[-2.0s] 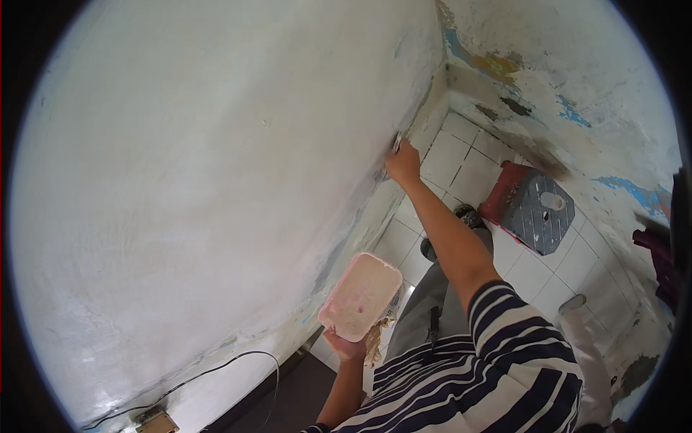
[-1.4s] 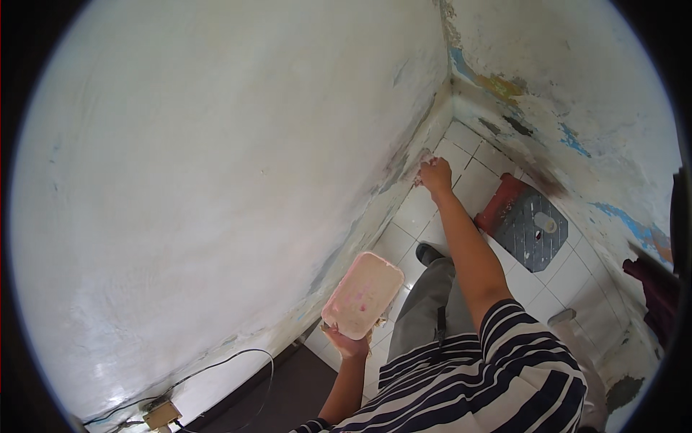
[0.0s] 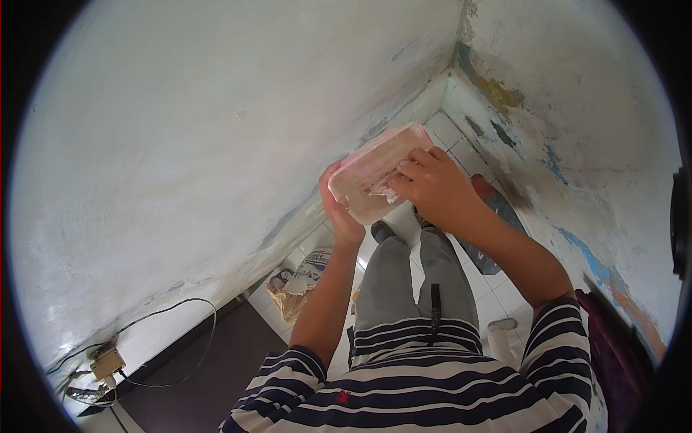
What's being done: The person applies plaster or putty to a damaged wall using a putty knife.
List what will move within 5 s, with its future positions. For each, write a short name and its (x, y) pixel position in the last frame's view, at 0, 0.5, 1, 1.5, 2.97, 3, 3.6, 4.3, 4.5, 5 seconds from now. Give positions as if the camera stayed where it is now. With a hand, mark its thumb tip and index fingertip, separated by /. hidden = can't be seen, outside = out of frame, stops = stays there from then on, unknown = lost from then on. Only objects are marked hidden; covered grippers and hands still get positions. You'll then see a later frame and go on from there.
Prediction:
pink plastic tray: (378, 171) (383, 171) (373, 178) (325, 239) (326, 258) (325, 258) (337, 231) (346, 218) (362, 203) (399, 168)
plaster-covered red putty scraper: (387, 186) (394, 180) (407, 154) (407, 155) (390, 150) (395, 150) (390, 139) (389, 134) (427, 165) (407, 189)
left hand: (339, 195)/(338, 164) (343, 177)/(353, 159) (339, 189)/(345, 171) (294, 258)/(300, 240) (295, 276)/(303, 261) (295, 276)/(303, 261) (306, 253)/(315, 237) (315, 239)/(321, 224) (325, 217)/(327, 202) (356, 176)/(361, 148)
right hand: (411, 192)/(401, 186) (414, 176)/(406, 172) (424, 163)/(420, 160) (417, 163)/(420, 156) (386, 147)/(383, 150) (389, 149)/(385, 152) (387, 134)/(385, 134) (397, 140)/(394, 141) (451, 177)/(446, 172) (433, 192)/(423, 184)

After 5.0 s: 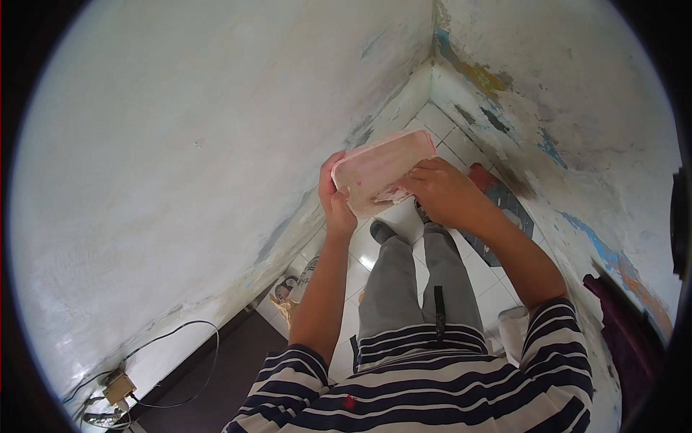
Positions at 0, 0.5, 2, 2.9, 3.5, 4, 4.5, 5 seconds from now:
pink plastic tray: (383, 171) (383, 168) (327, 259) stops
plaster-covered red putty scraper: (394, 193) (403, 188) (355, 135) (366, 134) (355, 142) stops
left hand: (337, 185)/(342, 153) (344, 178)/(344, 149) (289, 274)/(299, 257) (292, 271)/(298, 257) (298, 267)/(304, 255) stops
right hand: (422, 193)/(410, 185) (432, 192)/(417, 186) (355, 139)/(357, 141) (363, 135)/(360, 137) (366, 147)/(364, 153) (364, 148)/(362, 152) (363, 148)/(361, 151) (359, 142)/(357, 143)

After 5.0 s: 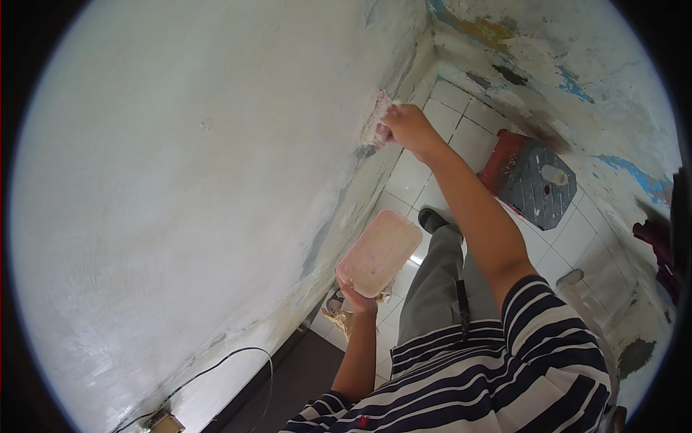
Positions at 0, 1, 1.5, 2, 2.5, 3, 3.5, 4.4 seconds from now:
pink plastic tray: (379, 253) (389, 185) (394, 195) (394, 197) (405, 226) (399, 245) (401, 243) (397, 254)
plaster-covered red putty scraper: (377, 119) (394, 214) (404, 196) (422, 135) (424, 112) (376, 118) (380, 108) (406, 82)
left hand: (347, 274)/(348, 259) (349, 210)/(343, 175) (356, 199)/(362, 175) (348, 211)/(360, 194) (372, 249)/(381, 233) (373, 267)/(379, 251) (376, 267)/(381, 251) (370, 278)/(375, 260)
right hand: (385, 123)/(383, 124) (424, 213)/(410, 208) (419, 186)/(411, 183) (442, 140)/(435, 127) (430, 127)/(430, 109) (387, 135)/(374, 128) (387, 127)/(377, 111) (408, 105)/(412, 83)

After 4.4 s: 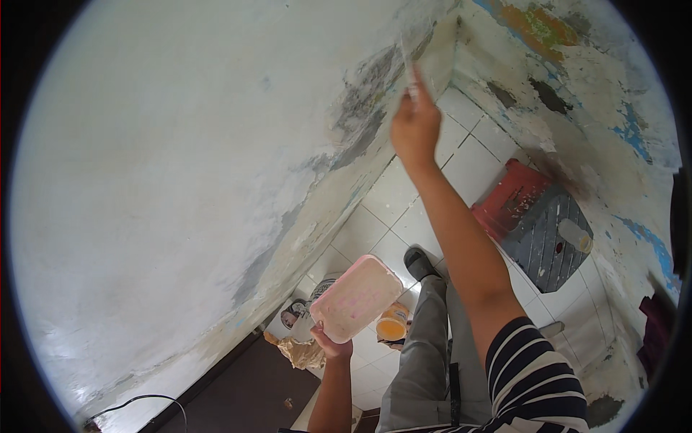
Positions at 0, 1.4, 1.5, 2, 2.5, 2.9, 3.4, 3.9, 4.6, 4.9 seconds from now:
pink plastic tray: (357, 298) (365, 252) (367, 258) (369, 257) (372, 239) (353, 234) (334, 283) (339, 290) (338, 295) (338, 296)
plaster-covered red putty scraper: (410, 70) (369, 274) (372, 280) (379, 272) (430, 164) (424, 123) (374, 117) (369, 113) (404, 128) (373, 106)
left hand: (317, 323)/(328, 300) (303, 308)/(299, 226) (301, 311)/(298, 226) (304, 263)/(322, 212) (310, 252)/(325, 219) (311, 257)/(312, 232) (294, 302)/(299, 280) (298, 306)/(306, 284) (296, 311)/(304, 293) (291, 320)/(303, 294)
right hand: (407, 104)/(419, 73) (431, 276)/(390, 270) (433, 288)/(392, 282) (399, 266)/(377, 245) (472, 176)/(458, 147) (450, 137)/(446, 123) (368, 114)/(375, 110) (374, 114)/(377, 109) (410, 124)/(401, 124) (387, 116)/(385, 123)

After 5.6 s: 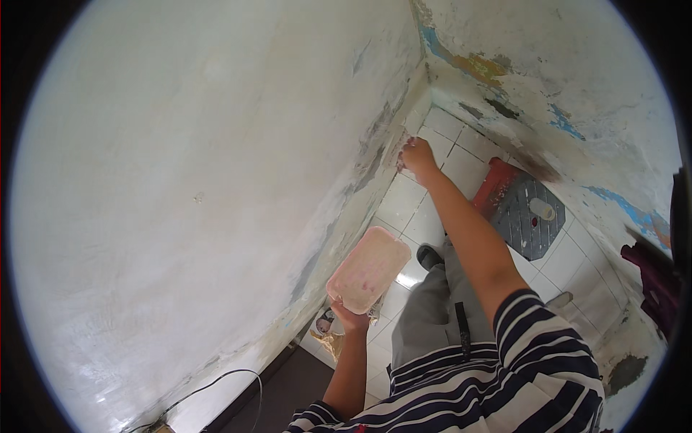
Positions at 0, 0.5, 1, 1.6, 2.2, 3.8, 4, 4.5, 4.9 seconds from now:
plaster-covered red putty scraper: (402, 152) (396, 147) (392, 138) (378, 133) (412, 152) (375, 150) (386, 171) (400, 170) (381, 170)
left hand: (336, 294)/(344, 274) (337, 289)/(345, 269) (332, 286)/(339, 268) (329, 284)/(335, 264) (328, 288)/(335, 268) (323, 295)/(329, 276) (329, 288)/(336, 269) (324, 293)/(330, 275) (322, 293)/(330, 273)
right hand: (402, 147)/(401, 148) (393, 145)/(393, 145) (394, 140)/(393, 139) (383, 130)/(384, 132) (413, 154)/(411, 154) (375, 154)/(376, 157) (392, 172)/(389, 175) (402, 163)/(399, 171) (388, 163)/(384, 174)

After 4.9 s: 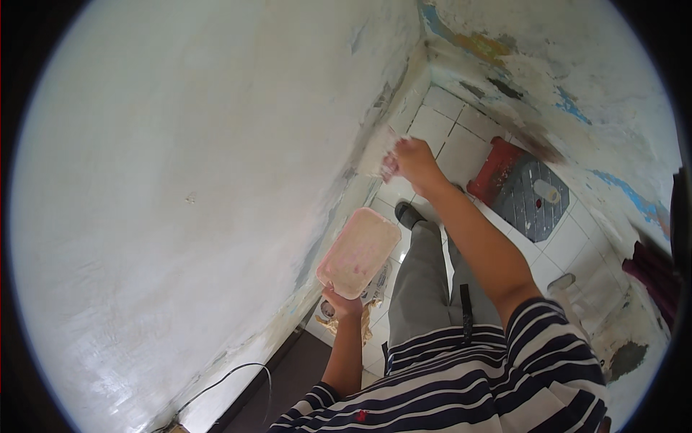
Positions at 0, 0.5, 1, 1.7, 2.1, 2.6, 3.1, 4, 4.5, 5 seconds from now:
pink plastic tray: (359, 253) (359, 251) (362, 249) (354, 251) (358, 251) (356, 253) (355, 255) (354, 250) (352, 251) (345, 256)
plaster-covered red putty scraper: (382, 153) (398, 145) (404, 135) (387, 105) (396, 126) (396, 135) (395, 134) (411, 128) (410, 145) (394, 163)
left hand: (326, 280)/(333, 259) (327, 279)/(332, 258) (327, 278)/(334, 256) (321, 285)/(323, 257) (326, 284)/(329, 258) (325, 287)/(327, 260) (323, 287)/(324, 262) (320, 283)/(323, 257) (319, 284)/(321, 258) (312, 290)/(315, 263)
right hand: (389, 145)/(385, 156) (403, 139)/(402, 145) (409, 133)/(407, 140) (387, 109)/(389, 112) (401, 121)/(404, 128) (400, 127)/(397, 131) (393, 129)/(394, 131) (415, 125)/(411, 133) (420, 144)/(415, 151) (409, 165)/(402, 169)

